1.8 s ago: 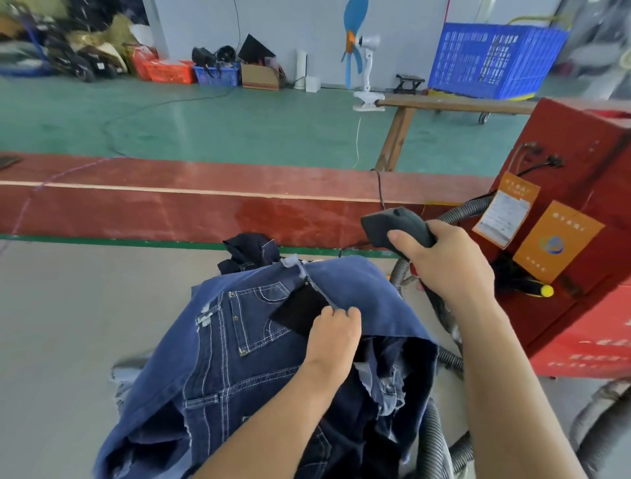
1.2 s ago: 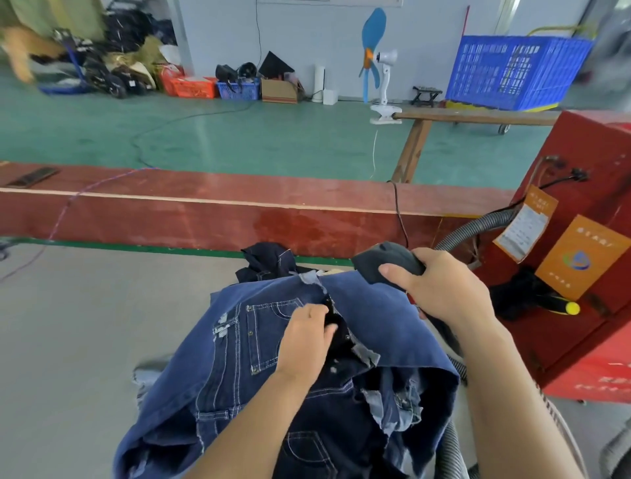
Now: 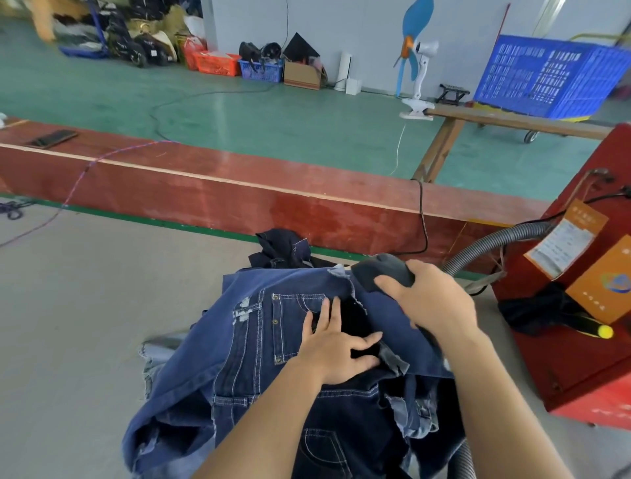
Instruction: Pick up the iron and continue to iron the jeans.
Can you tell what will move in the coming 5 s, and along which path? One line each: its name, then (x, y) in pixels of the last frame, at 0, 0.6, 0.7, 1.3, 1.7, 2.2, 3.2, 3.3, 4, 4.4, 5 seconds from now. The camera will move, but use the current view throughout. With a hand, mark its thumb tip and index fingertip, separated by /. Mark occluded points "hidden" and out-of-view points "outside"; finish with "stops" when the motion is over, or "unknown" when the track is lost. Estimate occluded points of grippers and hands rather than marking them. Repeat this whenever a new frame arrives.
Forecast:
dark gray handheld iron with hose: (388, 275) (378, 280) (392, 276) (383, 270) (373, 303) (386, 306) (372, 291) (381, 272) (374, 282) (380, 311) (390, 315)
right hand: (379, 273)/(398, 285) (370, 282)/(387, 283) (381, 278)/(401, 287) (375, 274)/(393, 280) (369, 303)/(386, 298) (380, 307)/(403, 309) (363, 292)/(379, 288) (372, 275)/(389, 279) (365, 283)/(382, 283) (371, 312)/(393, 313) (381, 317)/(406, 320)

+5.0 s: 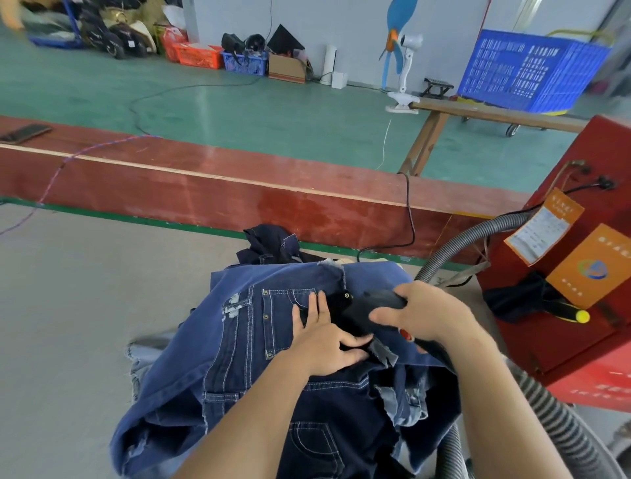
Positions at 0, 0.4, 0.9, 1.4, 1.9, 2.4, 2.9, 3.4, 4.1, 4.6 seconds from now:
dark gray handheld iron with hose: (380, 307) (396, 253) (400, 316) (449, 277) (497, 267) (482, 271) (452, 269) (408, 289) (411, 307) (380, 320)
dark denim shorts with white stitching: (292, 379) (292, 379) (292, 379) (296, 380) (332, 157) (282, 302) (283, 311) (278, 319) stops
left hand: (367, 347)/(373, 334) (367, 344)/(373, 333) (328, 319)/(313, 295) (288, 311)/(231, 324) (378, 91)/(351, 53) (339, 284)/(336, 259) (323, 321)/(341, 303) (353, 394)/(346, 331) (351, 387)/(364, 323) (335, 390)/(374, 334)
right hand: (371, 309)/(395, 311) (387, 255)/(403, 264) (388, 316)/(412, 325) (440, 278)/(454, 296) (486, 264)/(496, 292) (476, 269)/(485, 291) (444, 270)/(460, 286) (397, 293)/(417, 303) (401, 308)/(425, 317) (373, 321)/(399, 324)

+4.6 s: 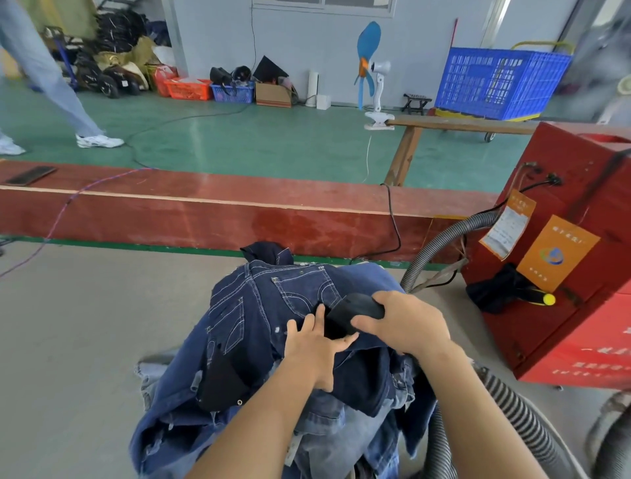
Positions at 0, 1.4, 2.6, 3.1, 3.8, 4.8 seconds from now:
dark gray handheld iron with hose: (359, 311) (366, 283) (377, 326) (350, 276) (339, 290) (356, 278)
left hand: (327, 380)/(359, 328) (316, 382)/(353, 330) (321, 384)/(350, 336) (317, 389)/(352, 334) (324, 382)/(347, 330) (323, 388)/(347, 334)
right hand: (353, 313)/(375, 313) (357, 286)/(375, 293) (370, 331)/(397, 331) (342, 282)/(356, 283) (331, 294)/(349, 294) (349, 284)/(366, 288)

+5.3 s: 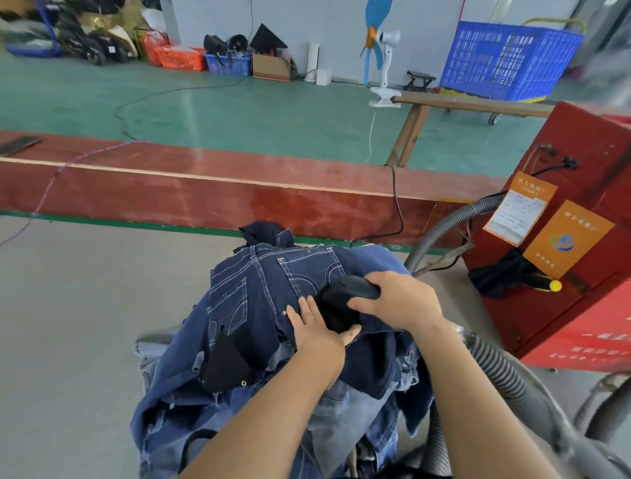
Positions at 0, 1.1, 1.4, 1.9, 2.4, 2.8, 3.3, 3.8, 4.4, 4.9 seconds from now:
dark gray handheld iron with hose: (353, 294) (367, 265) (373, 304) (369, 269) (347, 266) (384, 248) (430, 230) (442, 229) (402, 233) (359, 242)
dark denim shorts with white stitching: (275, 299) (275, 299) (275, 299) (275, 299) (275, 299) (277, 303) (276, 231) (306, 286) (304, 280) (302, 287)
left hand: (334, 365)/(344, 309) (332, 368)/(351, 315) (340, 357)/(340, 308) (322, 380)/(356, 320) (337, 385)/(356, 325) (309, 303)/(277, 318) (303, 147)/(289, 155) (261, 282)/(267, 246) (323, 289)/(309, 296) (257, 270)/(262, 280)
right hand: (348, 295)/(364, 292) (361, 272)/(376, 272) (366, 309)/(388, 308) (363, 273)/(383, 278) (337, 271)/(354, 271) (376, 254)/(390, 260) (422, 232)/(431, 236) (434, 230)/(444, 240) (395, 237)/(405, 242) (351, 247)/(363, 250)

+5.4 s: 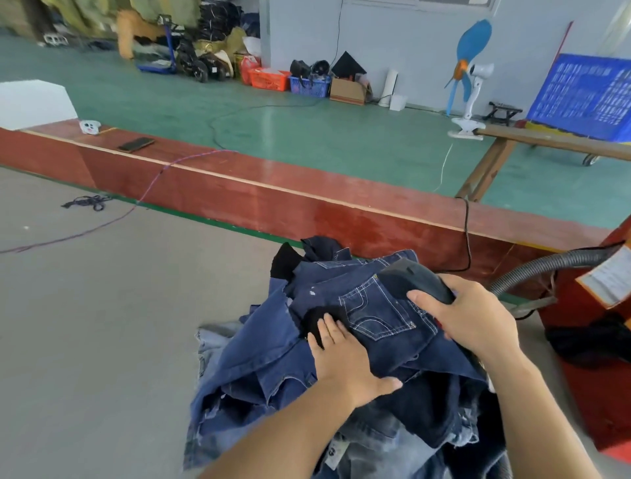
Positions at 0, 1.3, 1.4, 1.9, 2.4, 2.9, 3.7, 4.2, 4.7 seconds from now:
dark gray handheld iron with hose: (417, 283) (407, 326) (411, 322) (398, 339) (383, 339) (395, 295) (385, 329) (361, 327) (369, 287)
left hand: (396, 379)/(336, 317) (405, 409)/(344, 350) (401, 400)/(348, 351) (379, 443)/(366, 359) (381, 437)/(368, 360) (387, 397)/(349, 333) (371, 435)/(366, 352) stops
right hand: (412, 290)/(424, 296) (403, 336)/(423, 339) (408, 330)/(424, 333) (395, 350)/(414, 345) (381, 346)/(392, 333) (392, 305)/(404, 298) (377, 332)/(407, 334) (354, 330)/(379, 324) (362, 295)/(382, 302)

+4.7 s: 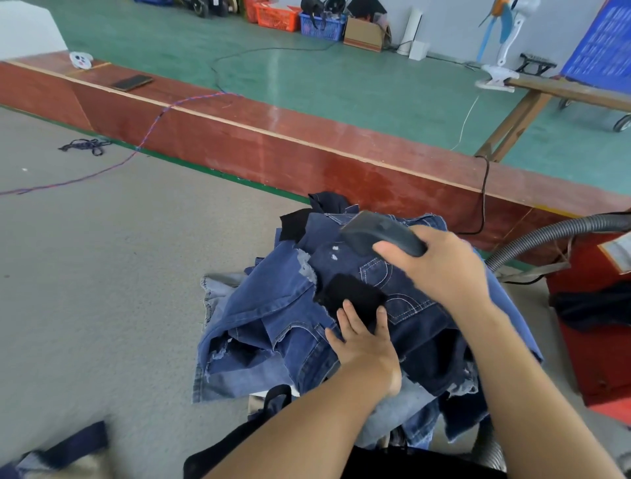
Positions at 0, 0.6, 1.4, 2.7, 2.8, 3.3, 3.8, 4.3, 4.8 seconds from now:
dark gray handheld iron with hose: (385, 236) (385, 287) (403, 241) (412, 287) (407, 296) (363, 272) (410, 296) (413, 271) (395, 265)
right hand: (378, 243)/(398, 253) (378, 291)/(401, 287) (396, 246)/(417, 254) (405, 290)/(432, 293) (398, 299)/(424, 300) (354, 278)/(378, 277) (403, 300)/(426, 300) (406, 276)/(429, 279) (388, 271)/(411, 277)

